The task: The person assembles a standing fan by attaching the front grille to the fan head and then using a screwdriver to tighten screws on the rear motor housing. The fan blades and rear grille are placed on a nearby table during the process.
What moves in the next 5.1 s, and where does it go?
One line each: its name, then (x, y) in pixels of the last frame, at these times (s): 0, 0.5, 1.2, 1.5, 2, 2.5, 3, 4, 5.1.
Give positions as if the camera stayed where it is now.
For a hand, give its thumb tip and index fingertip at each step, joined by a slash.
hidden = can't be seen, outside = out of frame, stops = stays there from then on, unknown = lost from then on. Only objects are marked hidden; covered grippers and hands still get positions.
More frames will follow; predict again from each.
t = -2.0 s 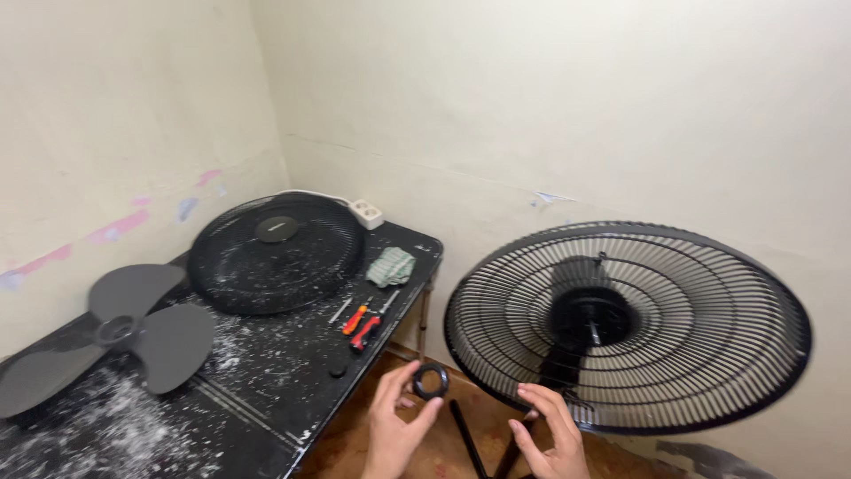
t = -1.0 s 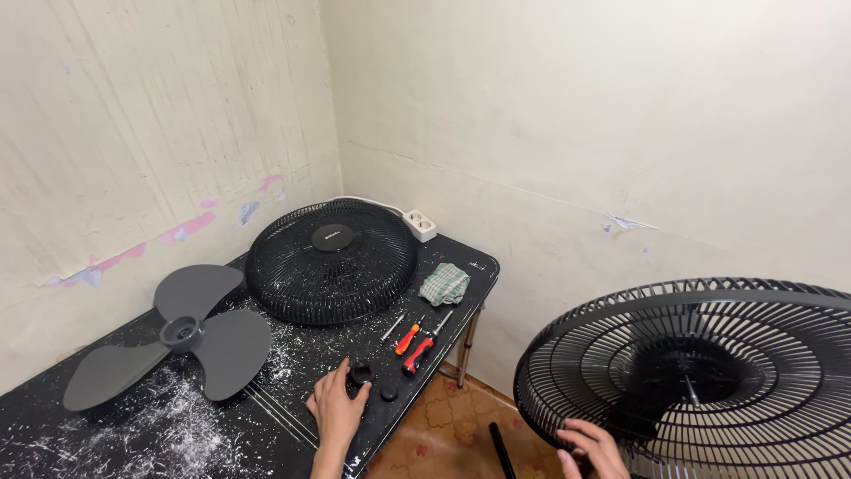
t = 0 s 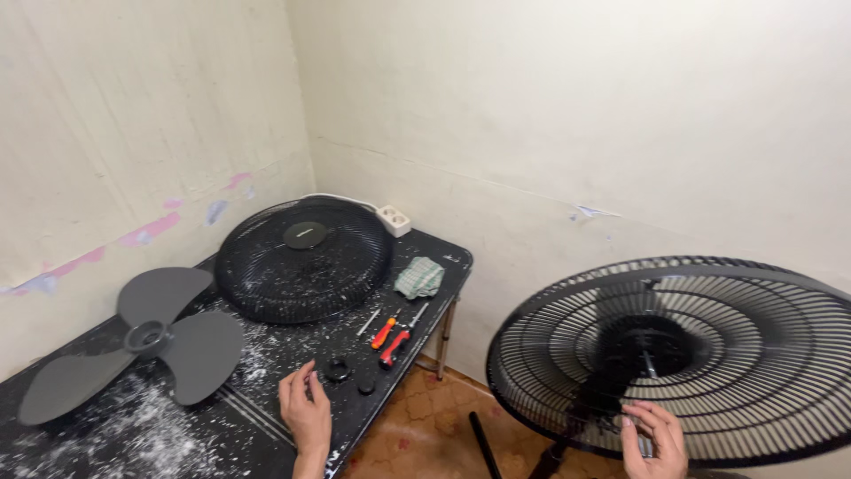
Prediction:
black rear fan grille with open hub: (658, 355) (658, 355) (638, 348) (640, 348) (658, 375) (676, 394) (685, 408) (649, 372) (515, 399)
left hand: (313, 374)/(310, 363) (456, 369)/(444, 347) (474, 358)/(490, 339) (477, 351)/(507, 342) (478, 371)/(516, 368) (476, 387)/(506, 363) (482, 393)/(488, 354) (438, 380)/(449, 342) (308, 387)/(328, 344)
right hand: (625, 417)/(628, 405) (761, 446)/(780, 448) outside/(775, 411) outside/(794, 415) outside/(839, 465) outside outside outside (713, 428)/(667, 383)

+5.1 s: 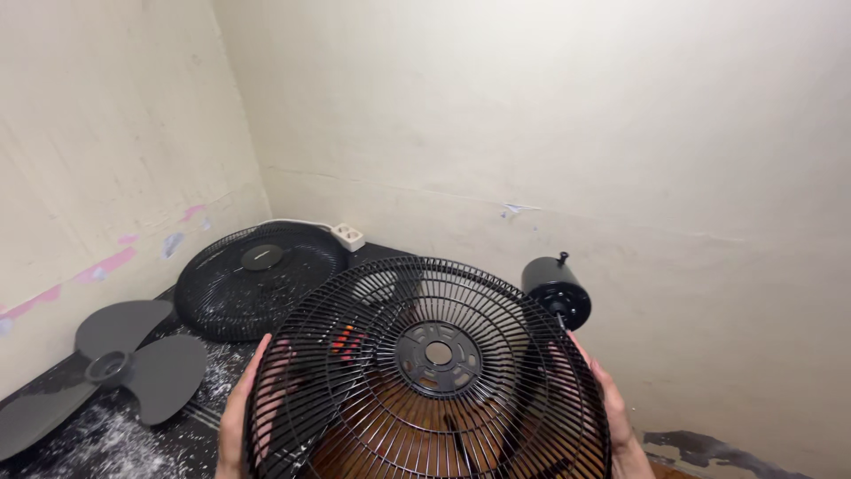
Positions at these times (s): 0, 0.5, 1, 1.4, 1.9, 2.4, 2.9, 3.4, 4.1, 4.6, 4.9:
black rear fan grille with open hub: (437, 362) (396, 380) (335, 382) (259, 406) outside outside outside outside outside outside outside
gray three-blade fan propeller: (108, 367) (108, 367) (108, 367) (108, 367) (108, 367) (108, 367) (108, 367) (126, 363) (130, 352) (137, 351) (140, 353)
left hand: (250, 372)/(270, 336) (159, 392)/(193, 358) (114, 439)/(99, 426) outside outside outside outside outside outside outside outside
right hand: (593, 359)/(563, 333) (522, 338)/(518, 297) (446, 314)/(438, 297) (363, 314)/(354, 316) (180, 406)/(176, 376) outside/(90, 456) (172, 369)/(202, 339) (188, 396)/(188, 407) (179, 384)/(193, 385) (183, 392)/(202, 378) (183, 392)/(180, 403)

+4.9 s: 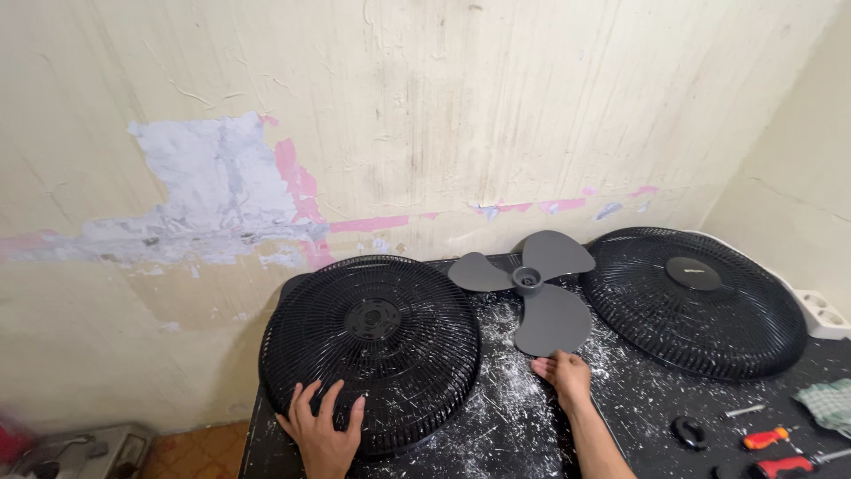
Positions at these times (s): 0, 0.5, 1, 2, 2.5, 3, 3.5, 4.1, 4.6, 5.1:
left hand: (361, 402)/(341, 386) (360, 405)/(340, 385) (401, 442)/(373, 404) outside outside outside outside outside outside outside
right hand: (561, 349)/(550, 353) (572, 390)/(583, 377) (583, 448)/(573, 437) outside outside outside outside outside outside outside

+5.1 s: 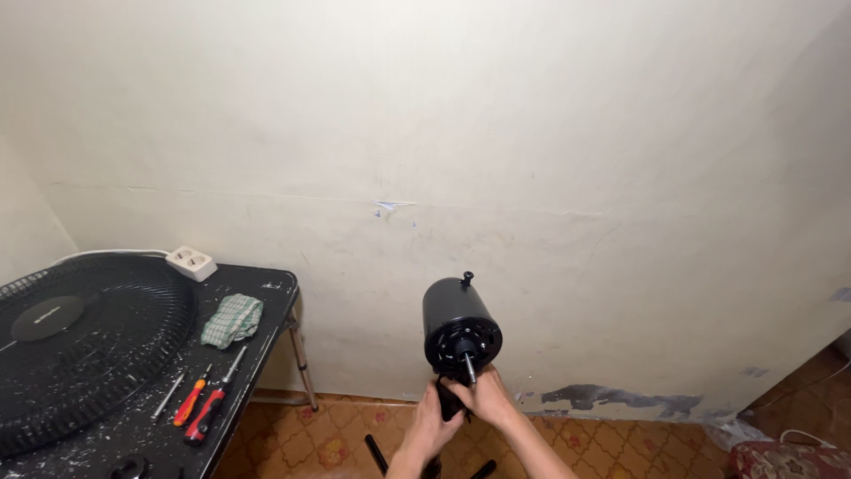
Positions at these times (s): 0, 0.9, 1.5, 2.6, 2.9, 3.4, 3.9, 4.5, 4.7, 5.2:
large red and black screwdriver: (211, 403) (211, 403) (211, 403) (211, 403) (211, 403) (211, 403) (211, 403) (247, 378) (288, 367) (447, 422)
left hand: (460, 412)/(435, 377) (438, 376)/(441, 303) (264, 420)/(266, 399) (157, 422)/(156, 413) (187, 402)/(178, 402) (192, 397)/(182, 394) (220, 406)/(199, 403) (251, 386)/(242, 383) (292, 380)/(287, 375) (445, 423)/(445, 409)
right hand: (444, 379)/(448, 364) (461, 385)/(473, 340) (512, 401)/(512, 366) (459, 311)/(455, 303) (460, 310)/(456, 303) (459, 312)/(455, 304) (472, 318)/(456, 302) (470, 318)/(457, 303) (468, 318)/(457, 303) (511, 398)/(500, 390)

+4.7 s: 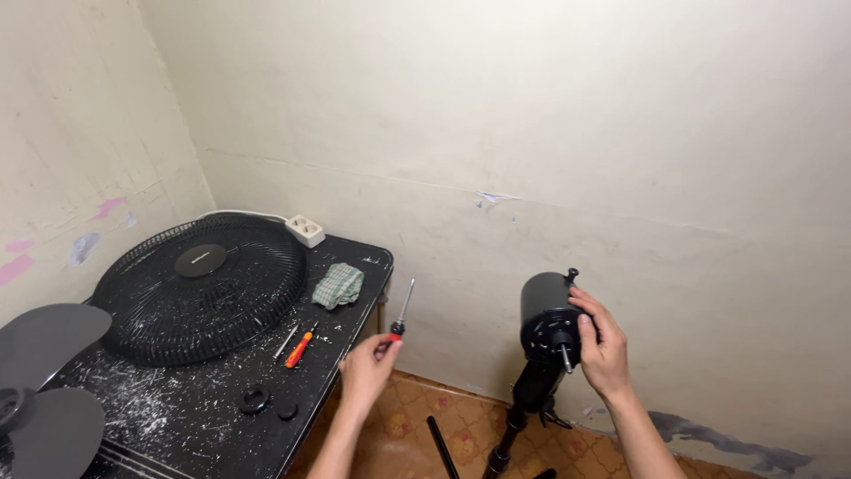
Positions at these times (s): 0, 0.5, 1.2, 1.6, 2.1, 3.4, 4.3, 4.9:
black fan motor on its stand: (553, 315) (553, 315) (553, 315) (553, 315) (559, 322) (526, 308) stops
large red and black screwdriver: (395, 333) (549, 408) (618, 440) (621, 434) (630, 429) (603, 379) (603, 374) (601, 371)
left hand: (398, 345)/(392, 340) (552, 411)/(551, 398) (562, 324)/(564, 294) (583, 319)/(578, 294) (570, 402)/(553, 359) (504, 274)/(498, 256) (519, 273)/(519, 264) (519, 278)/(517, 268)
right hand: (584, 315)/(572, 298) (618, 402)/(604, 393) (649, 455)/(608, 455) (650, 448)/(614, 453) (661, 443)/(621, 440) (639, 386)/(611, 373) (637, 381)/(612, 368) (626, 383)/(609, 369)

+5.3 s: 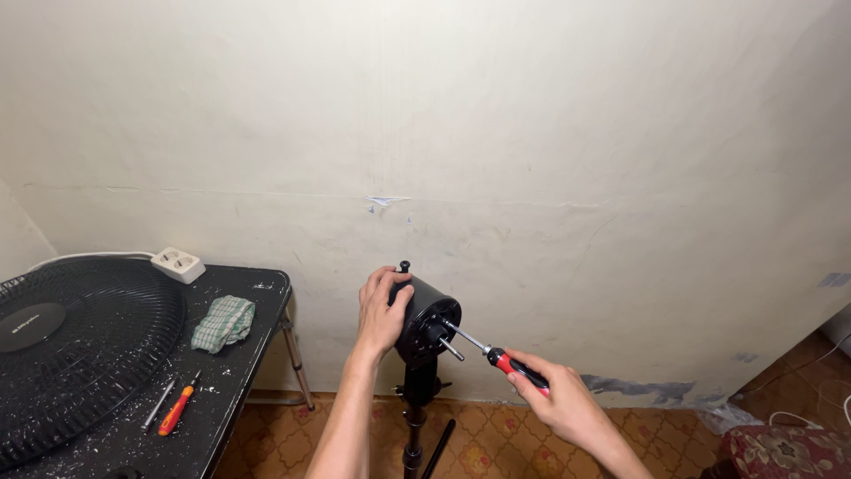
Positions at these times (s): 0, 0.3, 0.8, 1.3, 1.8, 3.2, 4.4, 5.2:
large red and black screwdriver: (505, 362) (502, 364) (513, 379) (499, 371) (509, 368) (496, 374) (474, 401) (473, 385)
right hand: (514, 378)/(509, 356) (534, 391)/(496, 354) (517, 397)/(509, 360) (514, 381)/(498, 362) (528, 372)/(508, 360) (517, 406)/(494, 360) (480, 413)/(471, 386) (498, 408)/(463, 372)

